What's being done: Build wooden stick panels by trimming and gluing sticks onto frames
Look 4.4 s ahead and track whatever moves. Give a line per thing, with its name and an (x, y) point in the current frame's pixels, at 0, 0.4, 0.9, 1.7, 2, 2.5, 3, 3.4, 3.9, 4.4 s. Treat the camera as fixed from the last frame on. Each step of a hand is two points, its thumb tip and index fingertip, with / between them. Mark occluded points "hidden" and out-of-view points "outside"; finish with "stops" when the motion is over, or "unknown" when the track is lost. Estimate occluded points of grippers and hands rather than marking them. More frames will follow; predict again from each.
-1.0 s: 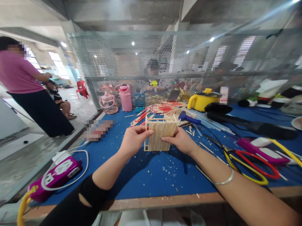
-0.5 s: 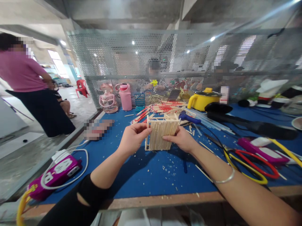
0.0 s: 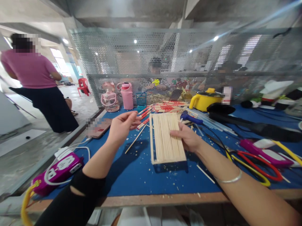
wooden stick panel: (167, 138) (165, 152) (156, 144) (156, 144) (156, 144) (156, 144) (156, 144) (155, 148) (158, 148) (158, 148)
long wooden stick: (135, 139) (135, 139) (130, 126) (132, 134) (144, 138) (152, 155) (156, 155) (177, 165) (166, 160) (155, 153)
left hand: (138, 115)/(139, 115) (141, 139)/(139, 134) (134, 125)/(134, 128) (142, 126)/(142, 131) (148, 131)/(147, 135) (143, 129)/(145, 124) (144, 127)/(145, 125) (145, 128)/(146, 129) (142, 131)/(143, 134) (143, 132)/(144, 135)
right hand: (168, 134)/(163, 125) (164, 138)/(169, 139) (171, 126)/(172, 130) (193, 133)/(197, 137) (153, 153)/(142, 142) (159, 177)/(151, 166) (170, 191)/(161, 180) (200, 211)/(189, 197) (191, 204)/(182, 190) (177, 186)/(168, 174)

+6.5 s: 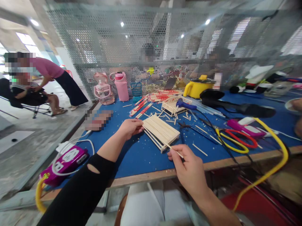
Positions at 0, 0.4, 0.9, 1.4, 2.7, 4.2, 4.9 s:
wooden stick panel: (161, 131) (158, 128) (157, 123) (162, 117) (163, 116) (151, 127) (150, 127)
long wooden stick: (163, 140) (181, 124) (180, 141) stops
left hand: (145, 122)/(143, 122) (144, 121)/(140, 124) (154, 131)/(152, 129) (154, 128)/(151, 116) (156, 137)/(147, 118) (147, 139)/(152, 119) (146, 140)/(155, 122)
right hand: (174, 151)/(172, 150) (197, 138)/(196, 135) (175, 122)/(175, 112) (167, 125)/(167, 121) (167, 125)/(165, 121) (167, 122)/(160, 117) (164, 116)/(153, 114)

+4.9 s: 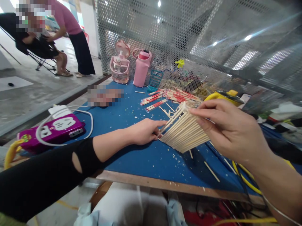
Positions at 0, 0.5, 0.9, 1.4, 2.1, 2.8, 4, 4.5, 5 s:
wooden stick panel: (184, 129) (186, 129) (190, 131) (188, 131) (190, 131) (188, 131) (187, 131) (176, 117) (178, 117)
left hand: (155, 137)/(172, 122) (154, 119)/(154, 114) (168, 139)/(170, 132) (168, 137)/(167, 132) (176, 128)/(175, 120) (167, 135)/(168, 137) (166, 136)/(165, 138) (165, 128)/(162, 128) (164, 127)/(162, 128)
right hand: (199, 120)/(187, 112) (200, 121)/(188, 113) (204, 118)/(189, 111) (204, 119)/(188, 112) (202, 120)/(188, 111) (203, 121)/(187, 114) (237, 141)/(238, 126) (178, 129)/(173, 123) (178, 128)/(173, 121)

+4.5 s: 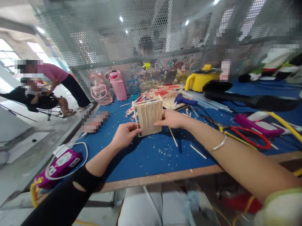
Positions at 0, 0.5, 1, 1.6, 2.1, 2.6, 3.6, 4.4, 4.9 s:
wooden stick panel: (149, 117) (152, 116) (152, 116) (153, 116) (153, 118) (151, 118) (148, 119) (146, 121) (145, 122)
left hand: (143, 130)/(142, 131) (143, 129)/(143, 130) (144, 130)/(143, 131) (143, 130)/(143, 131) (144, 130)/(144, 131) (145, 113)/(146, 110) (146, 113)/(148, 110) (146, 116)/(146, 113) (146, 116)/(147, 113)
right hand: (155, 126)/(150, 123) (156, 125)/(150, 121) (157, 126)/(151, 123) (157, 126)/(151, 124) (157, 126)/(151, 123) (157, 126)/(151, 124) (151, 108)/(147, 110) (147, 107)/(141, 109) (146, 108)/(142, 109)

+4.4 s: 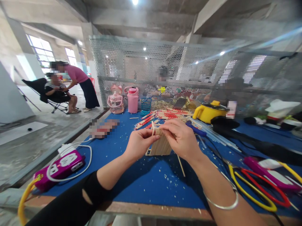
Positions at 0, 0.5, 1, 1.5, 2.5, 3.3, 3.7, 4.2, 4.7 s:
left hand: (161, 136)/(160, 133) (161, 136)/(160, 134) (161, 137)/(161, 135) (160, 137)/(160, 137) (159, 138)/(159, 136) (161, 138)/(159, 136) (161, 138)/(162, 133) (157, 140)/(158, 135) (152, 136)/(151, 137)
right hand: (165, 129)/(158, 129) (164, 130)/(159, 130) (161, 131)/(157, 130) (159, 132)/(158, 131) (157, 135)/(159, 131) (161, 137)/(159, 132) (163, 138)/(159, 132) (165, 140)/(159, 132) (182, 130)/(193, 111)

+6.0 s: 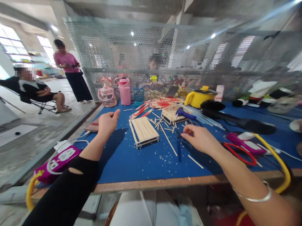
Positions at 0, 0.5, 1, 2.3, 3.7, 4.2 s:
long wooden stick: (168, 139) (171, 135) (136, 140) (133, 135) (140, 137) (179, 156)
left hand: (119, 111)/(118, 120) (121, 118)/(121, 120) (127, 122)/(125, 124) (129, 123)/(133, 116) (136, 142)/(143, 139) (179, 162)/(177, 164)
right hand: (181, 135)/(183, 136) (175, 140)/(178, 148) (141, 153)/(144, 154) (138, 144)/(141, 147) (142, 148)/(149, 148) (198, 150)/(193, 154)

